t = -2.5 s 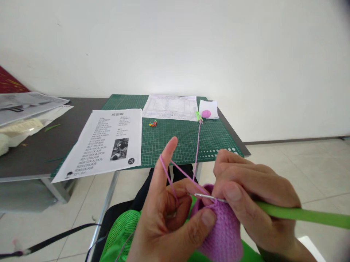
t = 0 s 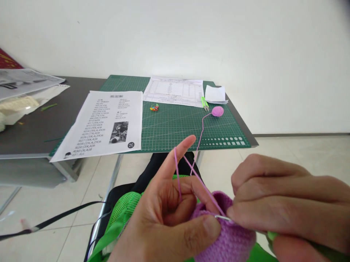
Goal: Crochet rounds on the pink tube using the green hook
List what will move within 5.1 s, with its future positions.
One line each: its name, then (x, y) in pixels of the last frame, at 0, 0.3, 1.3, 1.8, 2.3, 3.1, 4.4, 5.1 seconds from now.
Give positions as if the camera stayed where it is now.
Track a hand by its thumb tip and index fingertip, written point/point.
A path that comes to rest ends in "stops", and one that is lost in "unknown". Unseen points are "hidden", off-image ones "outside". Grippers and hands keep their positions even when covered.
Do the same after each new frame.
green-handled crochet hook: (273, 237) (272, 241) (236, 219) (251, 236) (261, 245) (262, 235) (246, 230) (259, 239)
pink crocheted tube: (225, 231) (218, 228) (205, 185) (217, 215) (223, 223) (231, 224) (219, 206) (232, 221)
left hand: (225, 214)/(195, 138) (223, 210)/(189, 138) (209, 185)/(173, 143) (218, 203)/(186, 148) (222, 212)/(198, 150) (230, 218)/(207, 152) (218, 206)/(197, 151) (231, 222)/(210, 161)

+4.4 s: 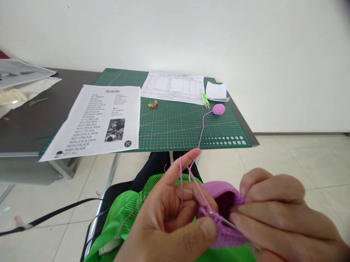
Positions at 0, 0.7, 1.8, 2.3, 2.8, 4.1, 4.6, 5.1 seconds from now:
green-handled crochet hook: (257, 246) (271, 255) (262, 243) (266, 246) (256, 229) hidden (243, 235) (240, 236)
pink crocheted tube: (224, 215) (238, 232) (221, 215) (226, 223) (219, 220) (219, 235) (205, 203) (198, 191)
left hand: (224, 216)/(199, 152) (238, 234)/(213, 163) (223, 212)/(178, 140) (232, 228)/(183, 143) (221, 215)/(187, 142) (227, 226)/(197, 150) (217, 206)/(192, 149) (200, 206)/(179, 156)

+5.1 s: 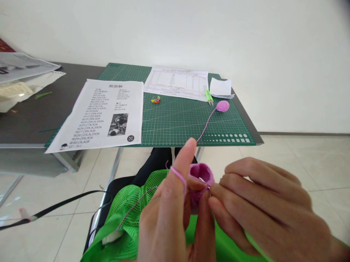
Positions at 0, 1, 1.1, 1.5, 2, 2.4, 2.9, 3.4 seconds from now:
green-handled crochet hook: (243, 231) (248, 241) (246, 238) (252, 243) (260, 249) (260, 249) hidden hidden
pink crocheted tube: (201, 186) (200, 189) (201, 189) (212, 212) (212, 216) (217, 222) (226, 225) (232, 232)
left hand: (202, 201)/(182, 150) (215, 190)/(161, 138) (213, 188)/(169, 139) (215, 204)/(187, 140) (214, 208)/(195, 138) (219, 214)/(198, 142) (222, 217)/(209, 145) (235, 227)/(206, 153)
right hand: (204, 187)/(216, 208) (215, 207)/(214, 214) (215, 216)/(212, 213) unknown

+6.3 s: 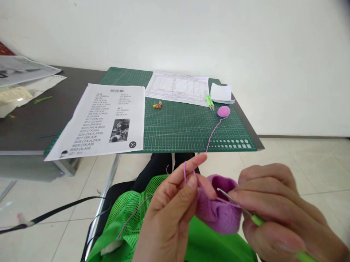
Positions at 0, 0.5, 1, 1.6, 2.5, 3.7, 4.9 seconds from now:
green-handled crochet hook: (262, 224) (295, 222) (312, 227) (296, 218) (298, 236) (279, 251) (272, 257)
pink crocheted tube: (219, 206) (227, 186) (234, 223) (228, 232) (230, 229) (225, 228) (235, 244)
right hand: (276, 246)/(230, 208) (289, 220)/(238, 196) (283, 193)/(249, 223) (282, 204)/(249, 236) (245, 189)/(236, 224) (242, 201)/(236, 222) unknown

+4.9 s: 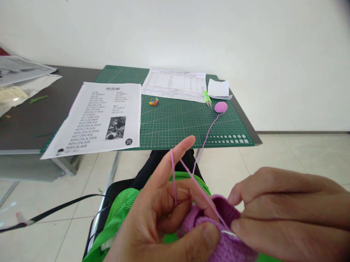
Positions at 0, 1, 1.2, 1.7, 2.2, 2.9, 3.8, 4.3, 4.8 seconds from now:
green-handled crochet hook: (257, 244) (237, 224) (237, 227) (252, 244) (254, 250) (265, 238) (239, 231) (254, 238) (272, 246)
pink crocheted tube: (221, 233) (202, 189) (208, 197) (218, 221) (217, 219) (221, 218) (215, 213) (228, 228) (223, 219)
left hand: (224, 218)/(188, 141) (213, 190)/(170, 139) (217, 197)/(180, 143) (224, 215)/(192, 146) (220, 214)/(191, 145) (222, 208)/(190, 141) (223, 212)/(197, 150) (230, 231)/(207, 155) (238, 221)/(206, 152)

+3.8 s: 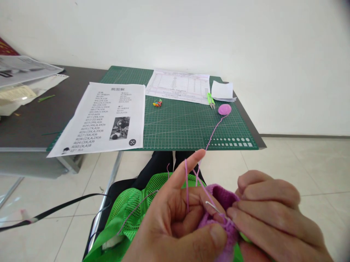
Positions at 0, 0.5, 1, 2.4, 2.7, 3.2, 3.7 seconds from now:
green-handled crochet hook: (247, 239) (263, 247) (283, 257) hidden (297, 227) (296, 235) (290, 245)
pink crocheted tube: (221, 218) (235, 235) (230, 225) hidden (233, 216) (236, 228) (245, 238)
left hand: (230, 218)/(202, 153) (239, 239)/(212, 159) (246, 229)/(212, 155) (203, 190)/(208, 172) (242, 226)/(198, 151) (232, 219)/(201, 151) (242, 227)/(210, 154)

